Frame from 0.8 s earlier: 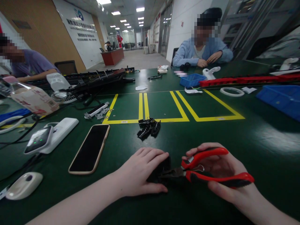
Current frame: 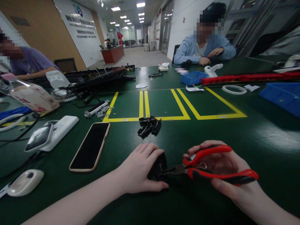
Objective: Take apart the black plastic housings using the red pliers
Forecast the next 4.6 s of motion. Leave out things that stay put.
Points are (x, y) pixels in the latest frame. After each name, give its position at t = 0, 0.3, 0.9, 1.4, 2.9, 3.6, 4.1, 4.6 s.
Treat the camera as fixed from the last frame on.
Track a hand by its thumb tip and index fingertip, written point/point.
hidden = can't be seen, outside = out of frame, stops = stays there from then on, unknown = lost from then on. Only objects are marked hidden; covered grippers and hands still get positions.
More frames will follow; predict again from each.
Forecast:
red-handled needle-nose pliers: (189, 167) (191, 169) (191, 175) (190, 165) hidden (189, 172) hidden hidden
left hand: (169, 189)/(165, 151) (169, 189)/(164, 152) (170, 188)/(164, 153) (167, 186)/(162, 158) (168, 193)/(164, 153) (170, 191)/(164, 150) stops
right hand: (209, 178)/(202, 147) (213, 183)/(207, 149) (209, 197)/(209, 156) (211, 174)/(204, 147) unknown

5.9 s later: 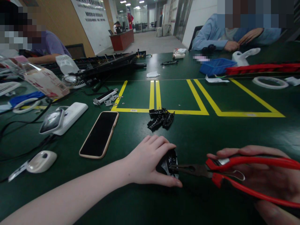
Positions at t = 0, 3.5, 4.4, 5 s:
red-handled needle-nose pliers: hidden (207, 162) (212, 156) (217, 157)

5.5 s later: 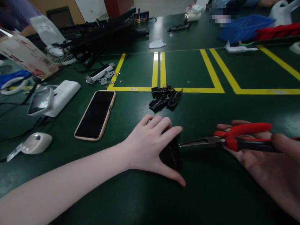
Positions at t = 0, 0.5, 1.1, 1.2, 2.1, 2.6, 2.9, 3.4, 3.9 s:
red-handled needle-nose pliers: (228, 141) (232, 141) (231, 140) (230, 140) (223, 135) (220, 134) (221, 134) (218, 135) (223, 134)
black plastic housing: (172, 154) (170, 154) (170, 148) (170, 148) (169, 138) stops
left hand: (186, 185)/(181, 129) (181, 175)/(185, 141) (174, 156)/(184, 127) (170, 153)/(186, 129) (177, 142)/(176, 131) (179, 142)/(176, 131) (179, 143)/(175, 131) (179, 143)/(176, 132) (176, 145)/(175, 133)
right hand: (264, 129)/(232, 121) (274, 127)/(237, 122) (271, 126)/(237, 122) (272, 127)/(237, 122) (255, 129)/(237, 119) (250, 132)/(236, 119) (253, 130)/(237, 120) (246, 133)/(234, 120) (257, 128)/(236, 119)

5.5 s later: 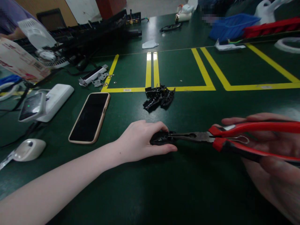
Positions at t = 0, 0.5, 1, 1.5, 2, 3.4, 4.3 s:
black plastic housing: (162, 139) (162, 140) (162, 140) (162, 140) (162, 140) (162, 144) (163, 147)
left hand: (176, 150)/(167, 136) (175, 151)/(167, 135) (176, 151)/(167, 137) (178, 147)/(168, 140) (177, 149)/(168, 139) (178, 153)/(170, 147) (180, 161)/(171, 146)

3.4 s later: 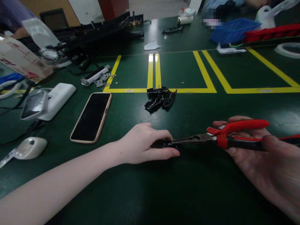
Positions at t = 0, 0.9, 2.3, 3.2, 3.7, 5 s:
red-handled needle-nose pliers: (221, 136) (220, 136) (225, 139) (224, 136) (228, 139) (225, 138)
black plastic housing: (163, 144) (165, 148) (165, 150) (165, 146) stops
left hand: (179, 154)/(171, 148) (181, 162)/(172, 147) (180, 166)/(171, 149) (179, 160)/(172, 144) (182, 160)/(173, 145) (180, 162)/(175, 146)
right hand: (253, 128)/(230, 119) (249, 125)/(228, 119) (268, 134)/(242, 118) (257, 128)/(236, 119) (274, 137)/(249, 120) (264, 133)/(245, 120)

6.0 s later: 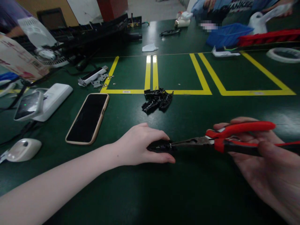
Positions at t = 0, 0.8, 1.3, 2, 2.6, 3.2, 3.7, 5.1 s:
red-handled needle-nose pliers: (217, 139) (214, 133) (215, 133) (218, 140) (213, 143) (213, 143) (215, 144) hidden
black plastic housing: (161, 147) (161, 143) (160, 143) (159, 148) (159, 148) (162, 153) (162, 153) (163, 156)
left hand: (176, 164)/(170, 148) (172, 152)/(167, 136) (171, 151)/(166, 123) (165, 171)/(177, 126) (170, 177)/(171, 134) (177, 187)/(172, 139) (178, 189)/(172, 140) (174, 184)/(174, 142)
right hand: (251, 134)/(234, 120) (243, 127)/(228, 119) (242, 134)/(236, 118) (255, 144)/(242, 119) (243, 156)/(240, 122) (241, 152)/(239, 123) (246, 155)/(242, 123) unknown

